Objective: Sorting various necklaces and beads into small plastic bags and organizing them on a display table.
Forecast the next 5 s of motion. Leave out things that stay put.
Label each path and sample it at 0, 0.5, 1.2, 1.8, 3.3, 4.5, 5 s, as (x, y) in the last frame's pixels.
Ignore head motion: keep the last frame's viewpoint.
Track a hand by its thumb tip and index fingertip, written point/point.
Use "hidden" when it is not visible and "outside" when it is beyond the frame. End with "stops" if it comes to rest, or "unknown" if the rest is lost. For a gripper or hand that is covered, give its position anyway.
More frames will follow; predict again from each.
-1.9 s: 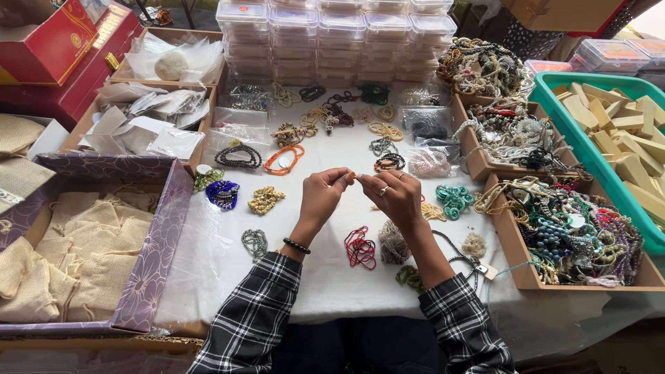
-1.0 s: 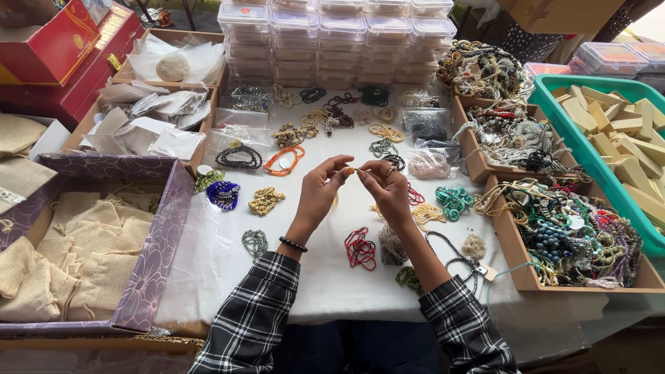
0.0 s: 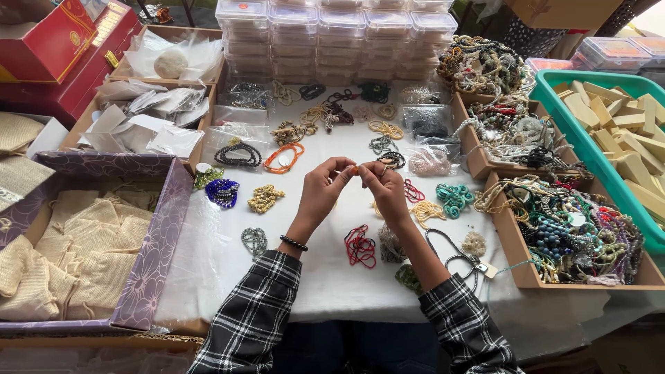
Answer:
pale gold bead necklace: (356, 169) (355, 174) (362, 166) (399, 156) (377, 167) (333, 166) (366, 177)
left hand: (353, 170)/(353, 166) (354, 171)/(353, 171) (355, 171)/(356, 176) (348, 170)/(358, 188) (338, 175)/(342, 171) (323, 150)/(338, 151) (350, 173)/(362, 180)
right hand: (363, 169)/(358, 175) (358, 176)/(362, 173) (383, 159)/(378, 168) (460, 141)/(450, 140) (422, 156)/(414, 159) (350, 195)/(347, 191) (382, 164)/(376, 159)

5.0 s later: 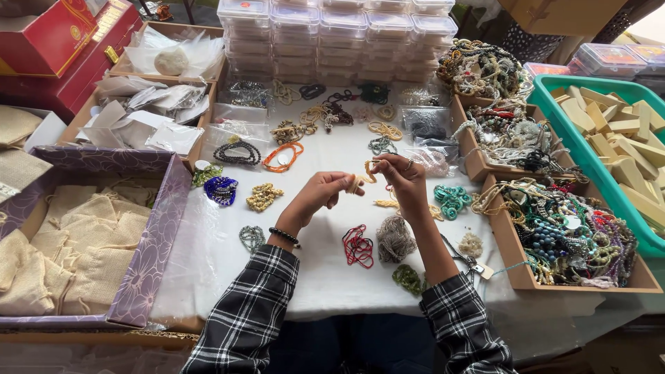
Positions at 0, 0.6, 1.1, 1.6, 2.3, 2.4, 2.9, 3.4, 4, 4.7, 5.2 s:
pale gold bead necklace: (365, 177) (368, 188) (351, 175) (329, 164) (308, 171) (317, 172) (355, 185) (370, 187) (367, 186) (333, 163) (338, 167)
left hand: (349, 173)/(361, 180) (364, 186)/(374, 194) (348, 171)/(365, 176) (315, 149)/(333, 147) (289, 140)/(302, 132) (304, 144)/(319, 142) (354, 177)/(366, 179) (370, 193)/(381, 200) (366, 190)/(379, 195) (326, 156)/(341, 150) (334, 161)/(349, 156)
right hand: (381, 164)/(374, 160) (388, 164)/(379, 161) (372, 166)/(369, 165) (351, 201)/(346, 180) (357, 186)/(351, 177) (356, 184)/(351, 177) (363, 180)/(360, 172) (382, 168)/(383, 159) (387, 158)/(386, 148) (348, 193)/(348, 179) (347, 190)/(345, 183)

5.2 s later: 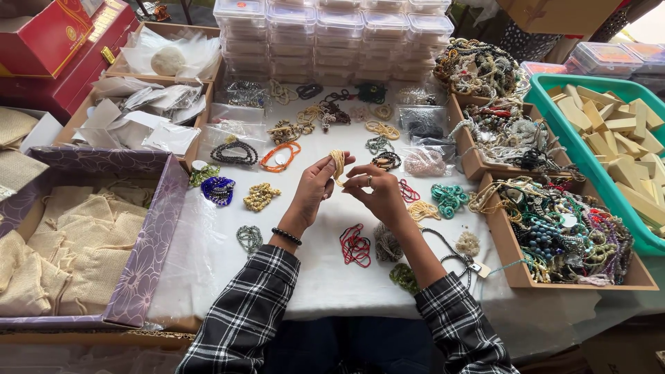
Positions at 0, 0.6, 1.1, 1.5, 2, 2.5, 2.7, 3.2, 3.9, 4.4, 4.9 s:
pale gold bead necklace: (338, 165) (344, 171) (350, 173) (350, 173) (351, 175) (356, 180) (353, 180) (353, 177) (354, 177) (360, 175) (370, 170)
small clear plastic bag: hidden hidden hidden hidden hidden hidden hidden (190, 238) (154, 229) (253, 120) (313, 89)
left hand: (334, 160)/(348, 154) (341, 165)/(355, 163) (345, 166)/(358, 167) (340, 171)/(358, 168) (342, 167)/(359, 179) (353, 176)/(363, 185) (328, 186)/(327, 186) (210, 256)/(188, 249) (127, 270)/(134, 265) (302, 117)/(305, 101) (301, 64)/(300, 63)
right hand: (347, 189)/(345, 181) (350, 184)/(350, 175) (357, 173)/(358, 164) (359, 170)/(362, 165) (359, 178)/(358, 169) (360, 178)/(360, 173) (362, 177)/(359, 173) (358, 174)/(356, 171) (358, 174)/(356, 171) (366, 172)/(362, 170) (374, 168)/(370, 166)

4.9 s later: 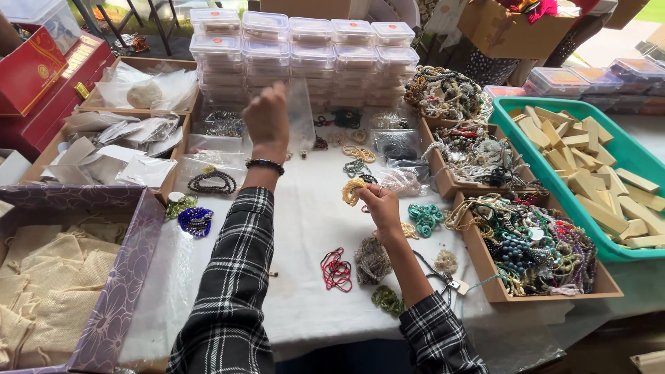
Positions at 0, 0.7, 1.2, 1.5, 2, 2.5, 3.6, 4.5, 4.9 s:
pale gold bead necklace: (353, 191) (352, 190) (345, 206) (345, 194) (352, 185) (355, 178) (350, 189) (345, 201) (348, 189)
small clear plastic bag: (294, 116) (298, 182) (305, 183) (311, 180) (341, 181) (348, 185) (339, 178) (347, 185) (355, 179)
left hand: (282, 93)/(280, 92) (322, 201)/(323, 197) (332, 194)/(331, 191) (341, 197)/(339, 190) (349, 194)/(350, 185) (361, 203)/(364, 178) (324, 181)/(328, 180) (320, 182)/(333, 179) (311, 176)/(326, 171)
right hand: (357, 189)/(354, 188) (364, 186)/(354, 183) (349, 198)/(344, 198) (349, 200)/(341, 194) (351, 195)/(346, 184) (366, 179)/(352, 181) (359, 185)/(349, 177) (344, 202)/(347, 205) (360, 185)/(364, 171)

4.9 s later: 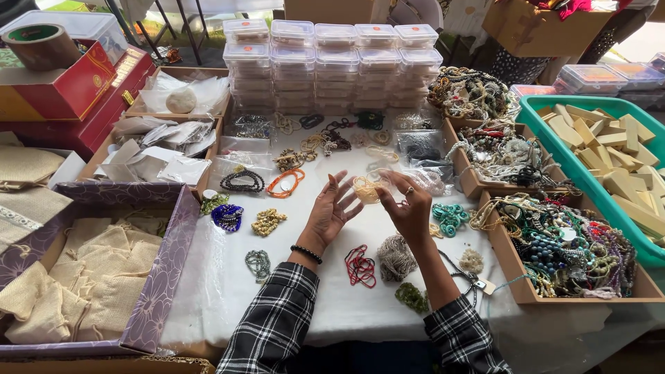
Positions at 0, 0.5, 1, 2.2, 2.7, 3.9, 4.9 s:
pale gold bead necklace: (368, 190) (380, 182) (378, 192) (393, 204) (366, 196) (340, 204) (348, 207)
small clear plastic bag: (374, 181) (383, 173) (376, 185) (382, 190) (370, 183) (362, 192) (372, 197)
left hand: (332, 177)/(346, 173) (342, 181)/(352, 176) (361, 198)/(362, 197) (353, 186)/(351, 178) (342, 183)/(337, 183) (334, 178)/(340, 179) (337, 194)/(347, 174)
right hand: (379, 187)/(383, 173) (404, 177)/(405, 170) (404, 182)/(403, 178) (416, 176)/(417, 176) (395, 182)/(397, 176) (388, 186)/(388, 181) (401, 194)/(400, 186)

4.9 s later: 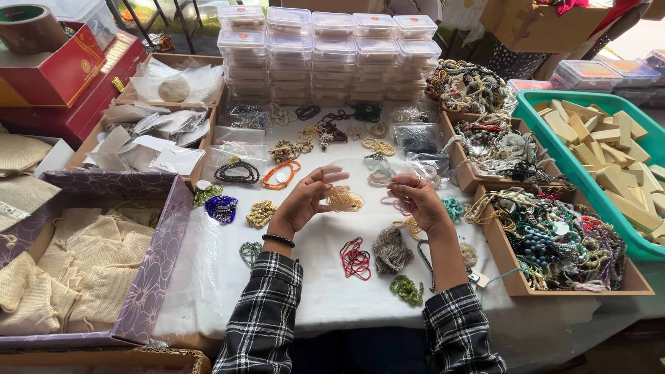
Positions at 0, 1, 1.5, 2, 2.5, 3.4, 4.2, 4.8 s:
pale gold bead necklace: (342, 199) (346, 201) (352, 202) (355, 198) (346, 184) (354, 206) (347, 215) (347, 215)
small clear plastic bag: (366, 190) (368, 190) (372, 193) (375, 191) (369, 172) (364, 184) (356, 194) (357, 190)
left hand: (331, 187)/(341, 167) (333, 181)/(343, 176) (327, 181)/(342, 180) (352, 197)/(359, 194) (344, 193)/(347, 178) (350, 188)/(351, 183) (345, 177)/(346, 172) (352, 180)/(351, 164)
right hand: (395, 187)/(394, 180) (401, 185)/(393, 177) (410, 184)/(407, 181) (405, 182)/(406, 182) (401, 170)/(401, 155) (366, 196)/(363, 189) (357, 204)/(354, 200) (358, 206)/(355, 202)

